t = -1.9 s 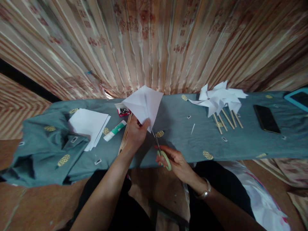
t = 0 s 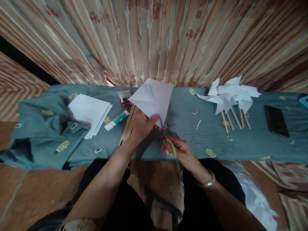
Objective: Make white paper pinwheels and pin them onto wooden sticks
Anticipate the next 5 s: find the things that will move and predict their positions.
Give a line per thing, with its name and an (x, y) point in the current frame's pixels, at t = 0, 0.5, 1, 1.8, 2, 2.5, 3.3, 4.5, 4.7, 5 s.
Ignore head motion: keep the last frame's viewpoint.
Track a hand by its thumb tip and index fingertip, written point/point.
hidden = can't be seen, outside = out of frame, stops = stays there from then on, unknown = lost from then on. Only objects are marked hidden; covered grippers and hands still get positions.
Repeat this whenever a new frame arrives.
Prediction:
creased white paper square: (154, 101) (154, 101) (153, 102) (157, 103) (158, 103) (159, 105) (160, 106) (162, 108) stops
left hand: (158, 116)/(155, 117) (158, 116)/(156, 116) (158, 116)/(156, 120) (160, 118)/(158, 123) (160, 120)/(158, 124) (161, 121)/(158, 125) (161, 123)/(160, 128) (163, 126)/(161, 130) stops

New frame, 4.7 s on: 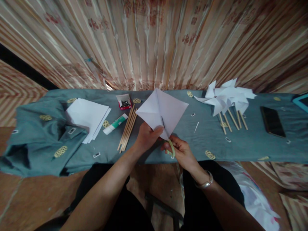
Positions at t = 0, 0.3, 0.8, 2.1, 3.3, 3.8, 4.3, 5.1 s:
creased white paper square: (161, 112) (162, 112) (154, 110) (192, 118) (160, 102) stops
green-handled scissors: (169, 140) (169, 140) (167, 144) (212, 130) (176, 145) stops
left hand: (162, 129)/(161, 133) (163, 129)/(160, 133) (158, 124)/(156, 128) (165, 128)/(157, 118) (149, 106)/(148, 100) stops
right hand: (162, 145)/(162, 145) (161, 145)/(162, 145) (162, 150)/(159, 146) (200, 124)/(199, 121) (171, 156)/(164, 144) stops

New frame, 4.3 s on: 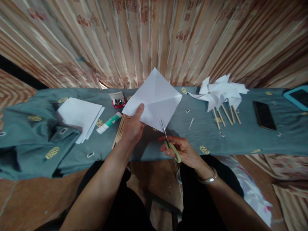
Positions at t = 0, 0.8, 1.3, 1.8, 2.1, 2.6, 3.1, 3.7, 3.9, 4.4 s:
creased white paper square: (154, 101) (153, 101) (152, 100) (153, 101) (156, 102) (157, 104) (157, 103) (161, 107) stops
left hand: (144, 104)/(142, 99) (143, 105)/(140, 98) (141, 104)/(138, 97) (142, 104)/(139, 98) (146, 105)/(143, 100) (147, 106)/(145, 102) (146, 106)/(143, 101) (151, 108)/(147, 103) stops
right hand: (163, 152)/(158, 143) (162, 152)/(158, 143) (160, 152)/(159, 143) (159, 151)/(159, 144) (161, 149)/(159, 142) (161, 149)/(159, 142) (160, 148)/(159, 143) (161, 149)/(161, 144) (161, 148)/(163, 148) unknown

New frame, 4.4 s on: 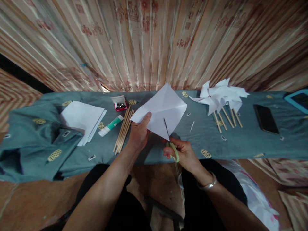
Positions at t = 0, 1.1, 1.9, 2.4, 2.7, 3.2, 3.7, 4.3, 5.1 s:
creased white paper square: (162, 111) (164, 113) (165, 114) (153, 108) (159, 119) (171, 139) (174, 120) (163, 119) (148, 108)
green-handled scissors: hidden (171, 142) (171, 142) (180, 150) (213, 135) (195, 135) (193, 126) (186, 128) (169, 149)
left hand: (153, 111)/(148, 107) (156, 114)/(154, 113) (157, 114)/(154, 114) (144, 110)/(142, 106) (150, 116)/(148, 113) (165, 129)/(162, 131) (177, 135)/(171, 126) (163, 125)/(159, 121) (152, 115)/(148, 110)

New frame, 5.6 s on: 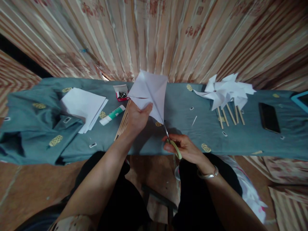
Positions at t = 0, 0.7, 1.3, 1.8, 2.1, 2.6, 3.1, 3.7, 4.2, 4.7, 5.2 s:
creased white paper square: (151, 96) (156, 99) (156, 99) (156, 97) (156, 98) (156, 98) (160, 101) (160, 101) (164, 104) stops
left hand: (153, 103)/(148, 99) (158, 107)/(154, 103) (157, 107)/(153, 101) (156, 106)/(153, 101) (155, 107)/(152, 100) (154, 106)/(151, 100) (156, 110)/(155, 104) (156, 110)/(154, 104) (160, 113)/(157, 107) (159, 113)/(157, 107) (160, 115)/(158, 111)
right hand: (162, 148)/(163, 146) (164, 143)/(162, 144) (164, 144)/(163, 143) (163, 145)/(163, 143) (163, 147)/(163, 143) (162, 146)/(163, 143) (163, 144)/(163, 141) (163, 144)/(163, 140) (163, 143)/(168, 145) stops

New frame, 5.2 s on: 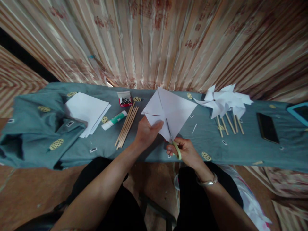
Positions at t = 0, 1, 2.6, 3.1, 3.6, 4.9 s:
creased white paper square: (167, 113) (166, 113) (176, 130) (178, 123) (175, 119) (158, 105)
green-handled scissors: (174, 142) (174, 142) (201, 127) (204, 125) (201, 125) (174, 143)
left hand: (162, 121)/(160, 118) (162, 122)/(160, 119) (162, 130)/(166, 120) (168, 125)/(161, 109) (169, 121)/(167, 121) (149, 108)/(149, 100)
right hand: (164, 148)/(171, 152) (163, 148)/(170, 152) (200, 124)/(187, 128) (192, 125)/(194, 124) (189, 123)/(189, 122) (169, 150)/(166, 148)

